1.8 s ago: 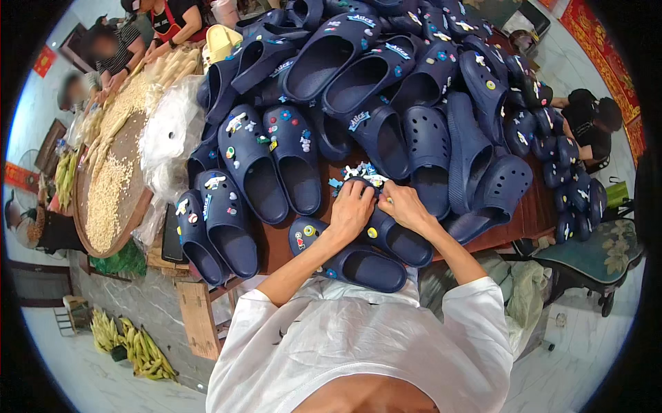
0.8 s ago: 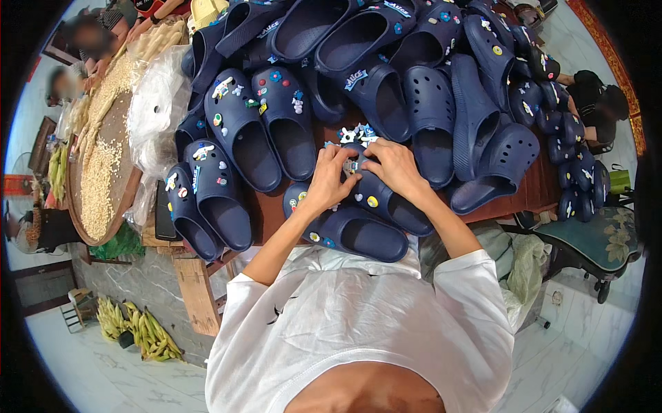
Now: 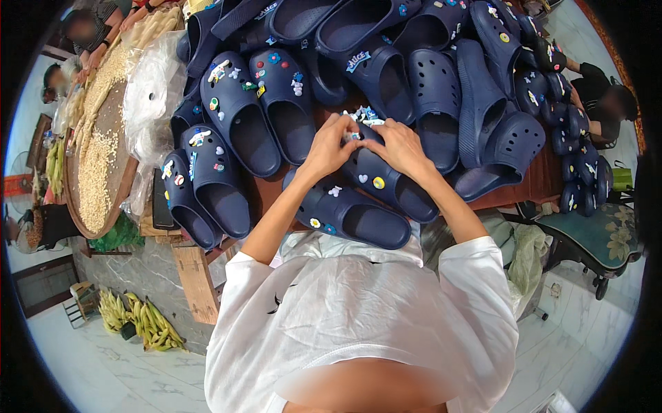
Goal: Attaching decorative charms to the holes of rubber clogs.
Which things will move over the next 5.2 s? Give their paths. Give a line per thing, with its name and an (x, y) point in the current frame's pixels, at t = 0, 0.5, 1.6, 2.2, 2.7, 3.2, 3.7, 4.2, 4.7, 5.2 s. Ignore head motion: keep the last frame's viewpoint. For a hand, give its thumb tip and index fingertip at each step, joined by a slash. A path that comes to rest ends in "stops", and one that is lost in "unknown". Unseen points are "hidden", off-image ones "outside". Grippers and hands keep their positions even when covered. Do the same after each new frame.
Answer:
navy rubber clog: (391, 180) (394, 181) (382, 180) (383, 172) (383, 178) (384, 165) (374, 161) (365, 139) (356, 142) (519, 164)
round yellow charm: (379, 183) (382, 181) (381, 184) hidden hidden (413, 153) (396, 144) (402, 168) (397, 132) hidden
left hand: (357, 143)/(353, 133) (371, 156)/(364, 117) (368, 194)/(382, 156) (365, 180)/(374, 166) (369, 142)/(372, 134) (348, 124)/(346, 107) (346, 124)/(336, 109) (343, 120)/(328, 110) (304, 108)/(323, 98) (385, 172)/(379, 120)
right hand: (366, 144)/(374, 126) (373, 135)/(379, 133) (378, 191)/(382, 177) (378, 185)/(384, 175) (376, 190)/(382, 182) (400, 161)/(409, 150) (388, 155)/(395, 138) (390, 157)/(400, 155) (405, 134)/(401, 128) (478, 185)/(477, 170)

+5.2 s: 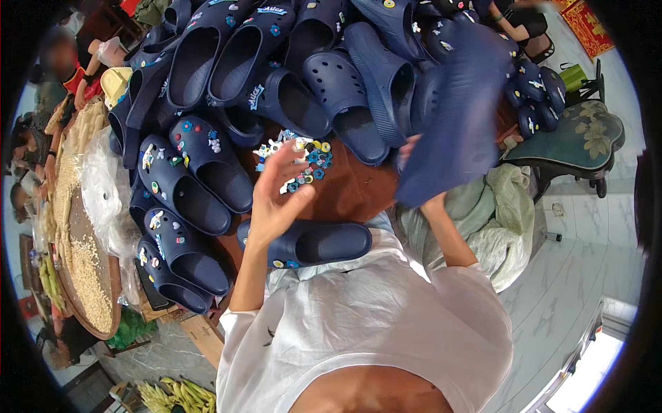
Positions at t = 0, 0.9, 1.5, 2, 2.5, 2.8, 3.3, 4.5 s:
navy rubber clog: (455, 119) (459, 149) stops
navy rubber clog: (308, 244) (317, 236) (317, 200) (321, 198) (324, 198) (323, 198) (324, 199) (316, 201)
white daisy charm: (278, 263) (284, 226) (288, 201) (292, 199) (294, 200) (292, 200) (295, 200) (290, 204)
blue flower charm: (293, 264) hidden hidden (303, 210) (304, 211) (303, 212) (307, 211) (301, 214)
yellow ring-shaped charm: hidden (266, 217) (296, 161) (300, 157) (310, 153) (316, 151) hidden hidden
red and white heart charm: hidden (259, 230) (282, 167) (286, 163) (288, 161) hidden hidden hidden
left hand: (309, 192)/(290, 144) (312, 237)/(317, 221) (328, 209)/(337, 197) (293, 165)/(275, 149) (289, 163)/(277, 148) (289, 163)/(277, 149) (275, 158)/(275, 146) (290, 212)/(287, 193)
right hand: (421, 158)/(415, 144) (490, 149)/(490, 145) (313, 167)/(314, 157) (294, 163)/(306, 140) (312, 148)/(318, 144) (317, 159)/(326, 147) (323, 168)/(332, 167) (309, 226)/(305, 182)

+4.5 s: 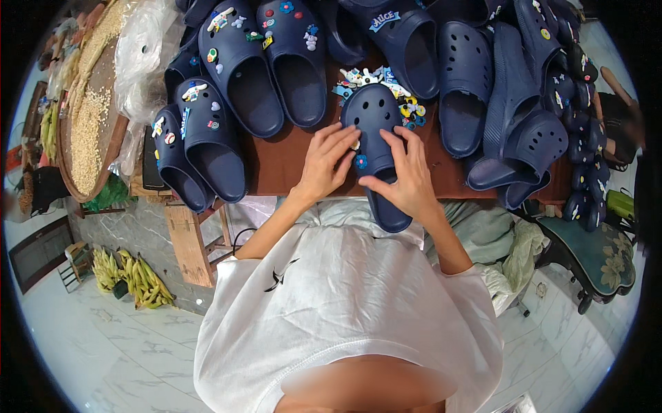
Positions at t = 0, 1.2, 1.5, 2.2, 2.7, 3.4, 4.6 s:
navy rubber clog: (379, 155) (384, 156) (389, 159) (390, 160) (398, 160) (390, 158) (385, 152)
white daisy charm: (356, 145) (360, 145) (380, 143) (391, 137) hidden hidden hidden
blue flower charm: (360, 161) (368, 162) (391, 165) (401, 160) (408, 157) (397, 157) hidden
left hand: (348, 152)/(357, 132) (358, 157)/(355, 130) (375, 156)/(371, 100) (382, 124)/(384, 98) (384, 117)/(392, 99) (373, 120)/(353, 95) (374, 134)/(360, 114)
right hand: (365, 178)/(386, 133) (409, 171)/(407, 139) (409, 170)/(419, 142) (384, 152)/(408, 129) (397, 132)/(408, 130) (415, 103)/(414, 107) (415, 116)/(409, 115)

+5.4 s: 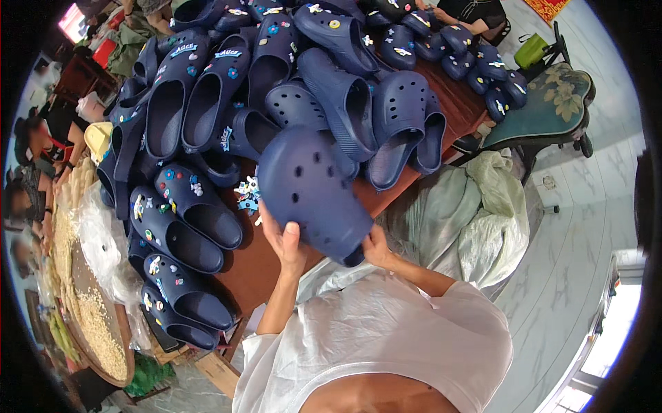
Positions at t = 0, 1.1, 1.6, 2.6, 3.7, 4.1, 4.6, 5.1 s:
navy rubber clog: (312, 194) (450, 107) (452, 99) (441, 106) stops
navy rubber clog: (338, 102) (338, 102) (338, 102) (342, 101) (326, 185) (305, 249) (300, 251) (296, 255)
left hand: (288, 221)/(268, 187) (316, 229)/(321, 220) (320, 229)/(325, 219) (322, 228)/(327, 217) (258, 239)/(255, 230) (269, 256)/(244, 247) (290, 266)/(246, 265) (308, 266)/(297, 258)
right hand: (355, 231)/(352, 220) (467, 120)/(459, 121) (478, 112)/(466, 112) (349, 121)/(364, 93) (334, 217)/(334, 193) (319, 287)/(312, 265) (326, 281)/(319, 272) (316, 246)/(311, 240)

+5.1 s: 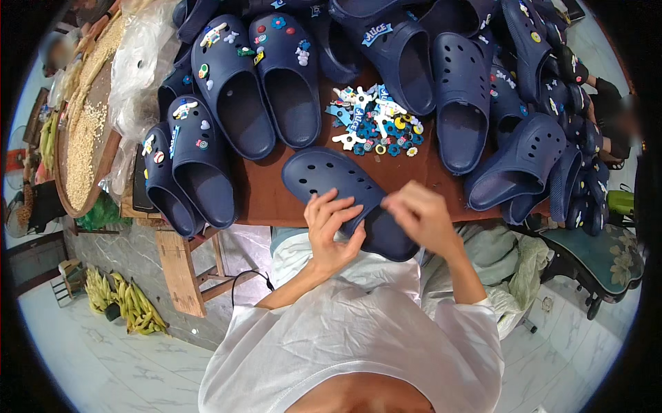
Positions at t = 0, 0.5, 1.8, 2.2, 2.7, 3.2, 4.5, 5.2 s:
navy rubber clog: (349, 200) (352, 209) (361, 198) (360, 192) stops
left hand: (359, 223)/(357, 207) (361, 232)/(371, 224) (361, 223)/(375, 216) (366, 211)/(379, 199) (393, 108)/(382, 87) (396, 114)/(389, 97) (367, 118)/(374, 106) (382, 240)/(385, 223)
right hand: (388, 211)/(387, 200) (342, 143)/(333, 123) (358, 106)/(346, 94) (399, 96)/(405, 81) (405, 94)/(408, 85) (409, 94)/(411, 86) (413, 119)/(411, 109) (406, 132)/(409, 117)

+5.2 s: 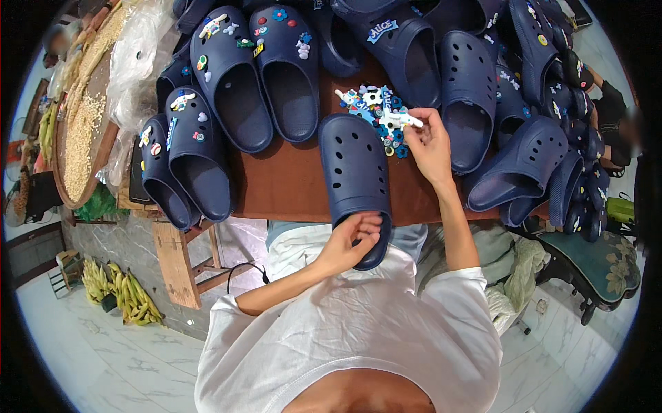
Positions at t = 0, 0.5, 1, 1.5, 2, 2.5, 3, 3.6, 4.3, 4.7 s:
navy rubber clog: (356, 188) (351, 186) (340, 181) (341, 191) (336, 199) (337, 208) (339, 211) (347, 196) (345, 195) (339, 194)
white long-eared cartoon charm: (399, 120) (368, 146) (374, 157) (377, 156) (386, 169) (390, 185) (376, 182) (374, 162) (371, 156) (364, 160)
white daisy charm: hidden hidden hidden hidden hidden hidden (423, 147) (418, 152) (378, 200) (369, 201)
left hand: (377, 237)/(381, 219) (366, 192)/(367, 178) (360, 209)/(357, 191) (362, 220)/(363, 211) (361, 230)/(363, 221) (355, 245)/(359, 225) (345, 228)/(345, 202) (349, 217)/(344, 189) (357, 217)/(355, 194) (350, 224)/(348, 205)
right hand: (404, 128)/(407, 113) (376, 152)/(378, 144) (379, 165)/(380, 148) (382, 165)/(383, 146) (393, 176)/(397, 157) (390, 195)/(395, 153) (393, 193)/(393, 175) (419, 156)/(421, 142) (380, 199)/(380, 194) (368, 201)/(379, 189)

